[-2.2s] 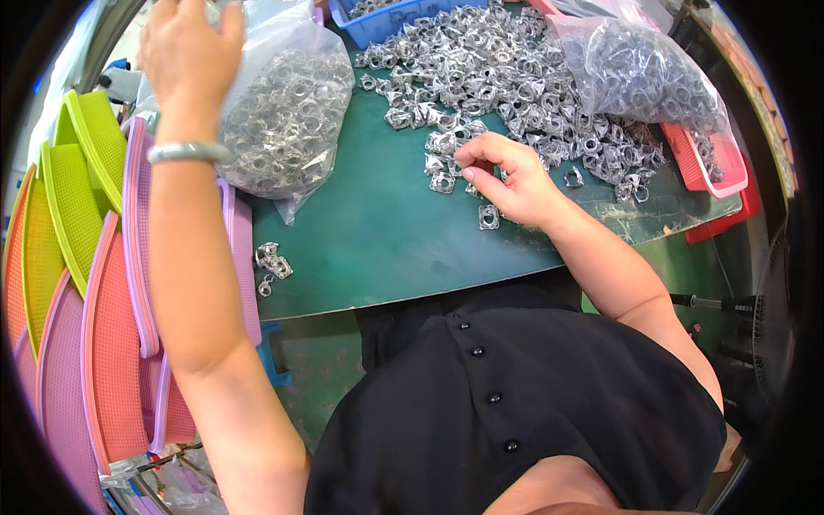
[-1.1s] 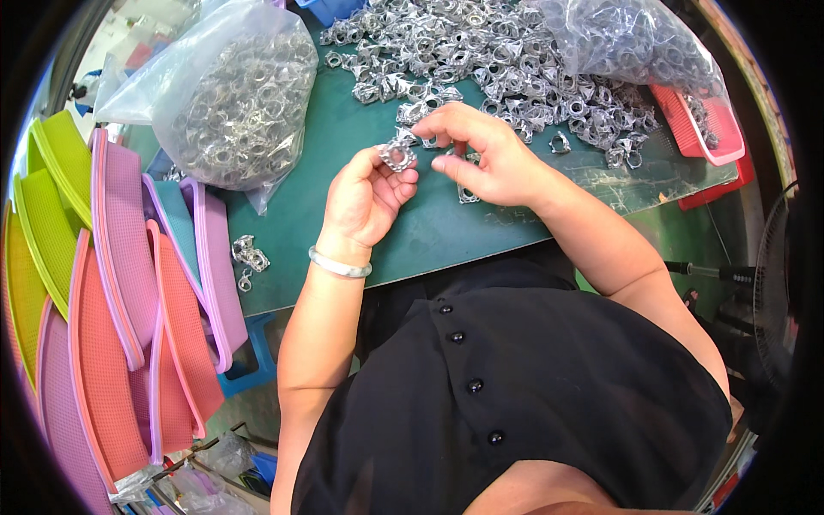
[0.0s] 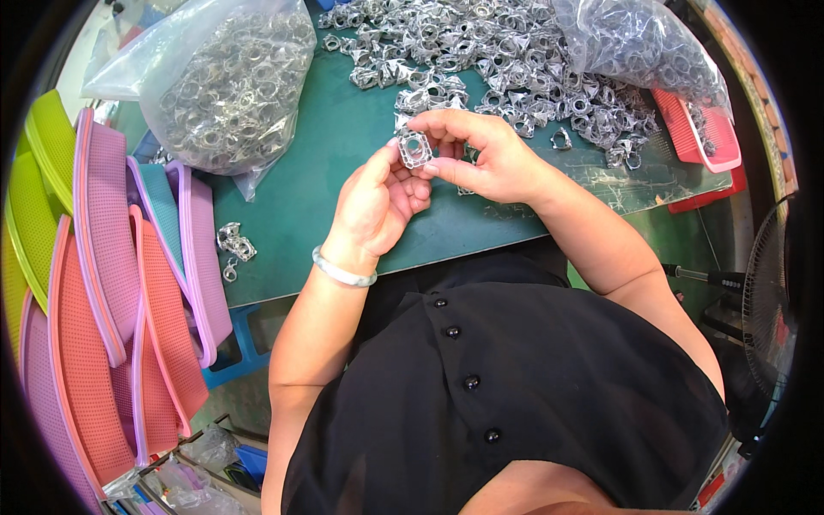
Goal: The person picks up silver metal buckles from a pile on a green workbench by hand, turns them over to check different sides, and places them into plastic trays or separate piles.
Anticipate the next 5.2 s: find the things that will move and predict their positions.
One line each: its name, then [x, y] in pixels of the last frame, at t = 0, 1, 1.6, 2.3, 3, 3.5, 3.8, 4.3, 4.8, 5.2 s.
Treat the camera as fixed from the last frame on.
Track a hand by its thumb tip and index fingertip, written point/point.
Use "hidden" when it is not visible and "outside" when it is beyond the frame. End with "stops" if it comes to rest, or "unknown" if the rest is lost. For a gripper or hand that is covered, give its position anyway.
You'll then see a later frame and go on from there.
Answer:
silver metal buckle: [415, 149] [416, 155] [410, 153] hidden hidden hidden hidden hidden [405, 187] [394, 182]
silver metal buckle: [406, 123] [406, 123] [406, 123] [402, 127] [417, 144] [417, 147] [417, 148] [416, 156] [423, 143] [415, 145]
left hand: [389, 143]/[420, 147] [386, 142]/[420, 157] [415, 171]/[403, 129] [396, 134]/[388, 129] [413, 148]/[416, 141] [412, 150]/[416, 142] [411, 151]/[415, 141] [411, 153]/[418, 146] [398, 152]/[411, 140] [386, 148]/[400, 139]
right hand: [431, 169]/[414, 128] [437, 168]/[415, 119] [445, 143]/[425, 104] [444, 136]/[431, 110] [435, 166]/[416, 120] [434, 169]/[413, 125] [432, 170]/[415, 126] [434, 173]/[417, 133] [436, 163]/[436, 137] [433, 164]/[438, 141]

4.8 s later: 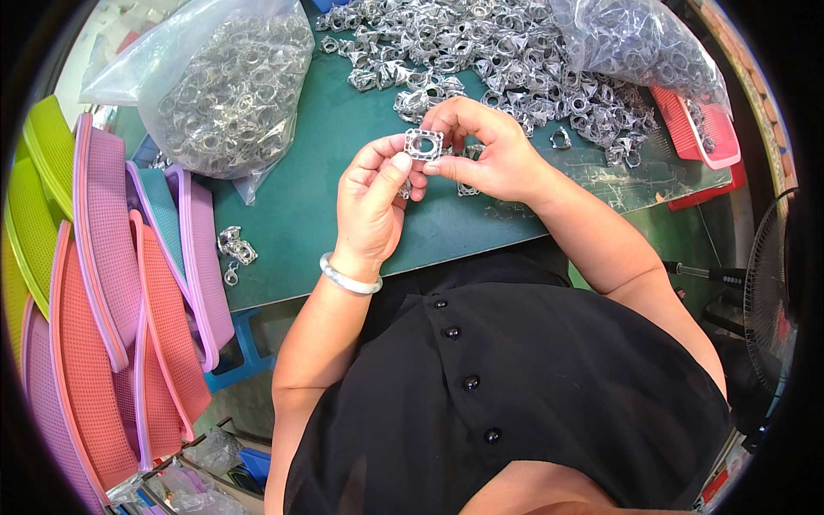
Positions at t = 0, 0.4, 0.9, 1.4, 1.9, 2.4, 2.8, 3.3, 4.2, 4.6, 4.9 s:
silver metal buckle: [406, 189] [395, 184] [394, 188] [387, 170] hidden hidden hidden hidden hidden hidden hidden
silver metal buckle: [422, 144] [415, 146] [413, 149] [421, 158] [403, 172] [395, 181] [388, 187] [394, 189] [399, 195] stops
silver metal buckle: [467, 188] [467, 188] [467, 188] [467, 188] [467, 188] [471, 182] [416, 153] stops
left hand: [398, 154]/[410, 141] [386, 150]/[399, 141] [387, 146]/[405, 138] [419, 170]/[394, 122] [381, 162]/[403, 140] [459, 187]/[456, 174] [389, 150]/[410, 153] [391, 149]/[408, 148] [387, 150]/[414, 142] stops
right hand: [436, 165]/[435, 138] [432, 166]/[438, 143] [432, 161]/[437, 147] [438, 155]/[432, 139] [445, 132]/[438, 118] unknown

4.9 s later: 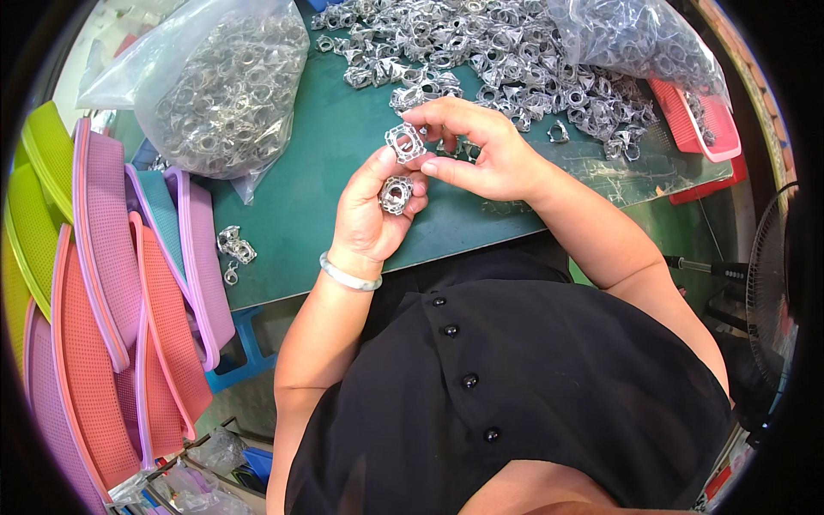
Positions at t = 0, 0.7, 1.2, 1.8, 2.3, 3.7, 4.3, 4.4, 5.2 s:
silver metal buckle: [395, 194] [397, 197] [397, 197] [396, 197] [373, 179] hidden hidden hidden hidden
left hand: [381, 148]/[414, 137] [389, 151]/[418, 136] [387, 152]/[418, 135] [385, 149]/[416, 137] [414, 166]/[374, 107] outside [448, 164]/[435, 127] [450, 166]/[438, 140] [417, 146]/[403, 121]
right hand: [429, 164]/[410, 119] [430, 159]/[415, 126] [431, 160]/[416, 125] [434, 159]/[413, 126] [435, 164]/[414, 119] [437, 147]/[428, 128] [460, 101]/[444, 84] [460, 102]/[442, 84] [440, 131]/[426, 112]

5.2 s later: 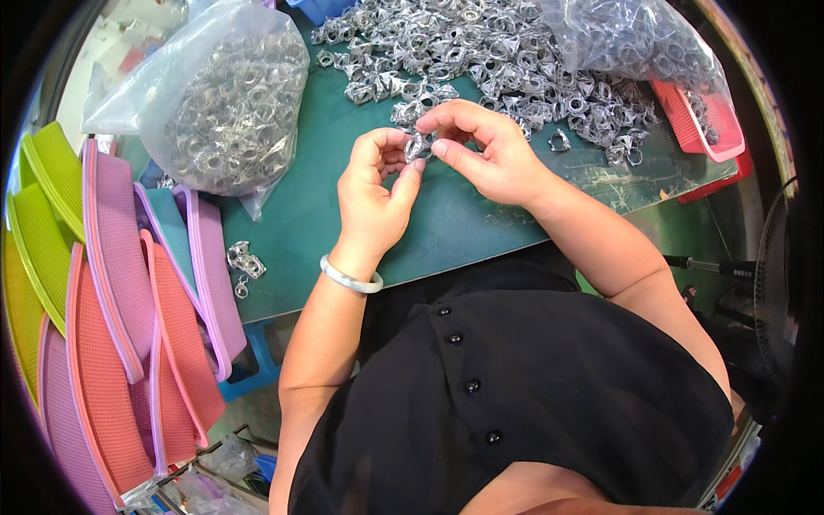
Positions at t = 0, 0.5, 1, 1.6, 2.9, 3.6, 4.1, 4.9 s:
left hand: [418, 162]/[404, 137] [411, 167]/[399, 123] [411, 171]/[387, 122] [392, 153]/[388, 144] [409, 169]/[390, 128] [404, 164]/[385, 133] [405, 168]/[379, 124] [412, 172]/[391, 147]
right hand: [440, 146]/[425, 127] [436, 165]/[417, 129] [433, 162]/[419, 142] outside [406, 126]/[406, 142] [412, 150]/[391, 134] [416, 134]/[399, 125] [416, 134]/[398, 125]

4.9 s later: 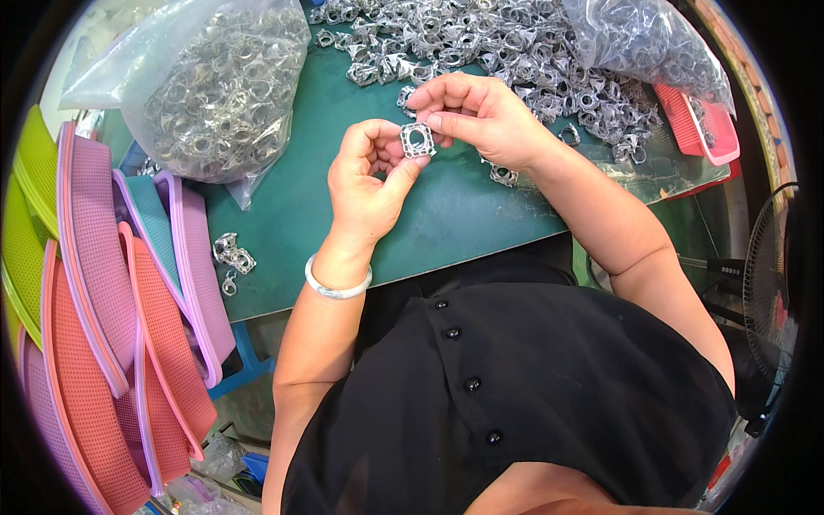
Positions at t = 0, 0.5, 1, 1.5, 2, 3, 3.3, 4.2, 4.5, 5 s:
silver metal buckle: [417, 140] [418, 141] [418, 142] [415, 141] [412, 139] [411, 134] [392, 137] [382, 157] [378, 165] [382, 166]
left hand: [421, 159]/[400, 132] [426, 164]/[401, 128] [430, 162]/[402, 117] [424, 164]/[401, 123] [424, 161]/[403, 125] [406, 147]/[393, 109] [386, 149]/[389, 115] [418, 145]/[419, 141] [416, 149]/[411, 125] [415, 152]/[404, 115]
right hand: [429, 119]/[410, 109] [428, 120]/[412, 107] [433, 119]/[411, 105] [435, 121]/[411, 107] [431, 137]/[409, 122] [436, 141]/[400, 90] [458, 95]/[437, 83] [432, 147]/[425, 128] [431, 140]/[417, 111] [435, 145]/[420, 123]

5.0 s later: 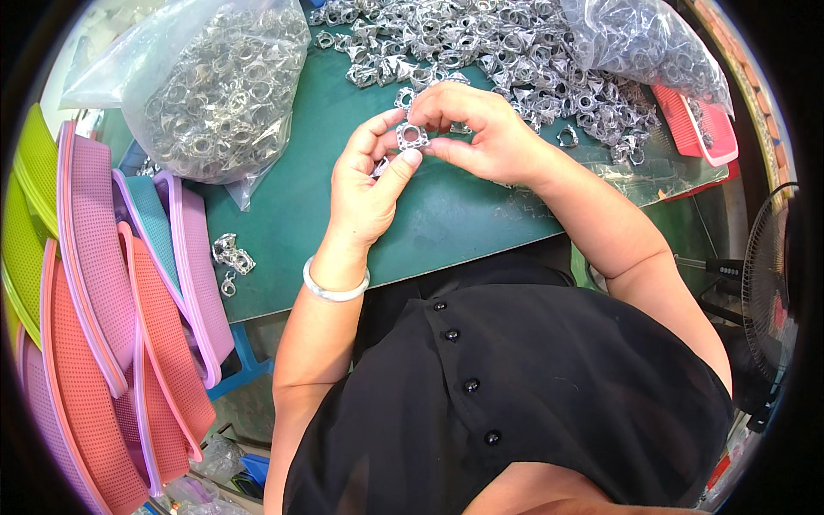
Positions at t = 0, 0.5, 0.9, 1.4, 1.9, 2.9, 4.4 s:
silver metal buckle: [381, 167] [379, 165] [378, 167] [377, 167] [378, 166] [374, 169] [390, 184]
left hand: [415, 153]/[403, 117] [415, 156]/[398, 115] [415, 157]/[397, 111] [412, 157]/[402, 122] [413, 158]/[403, 123] [406, 146]/[400, 120] [384, 131]/[411, 163]
right hand: [434, 146]/[420, 125] [434, 150]/[409, 109] [435, 151]/[407, 106] [435, 148]/[409, 104] [435, 148]/[408, 108] [433, 146]/[411, 112] [424, 166]/[417, 131]

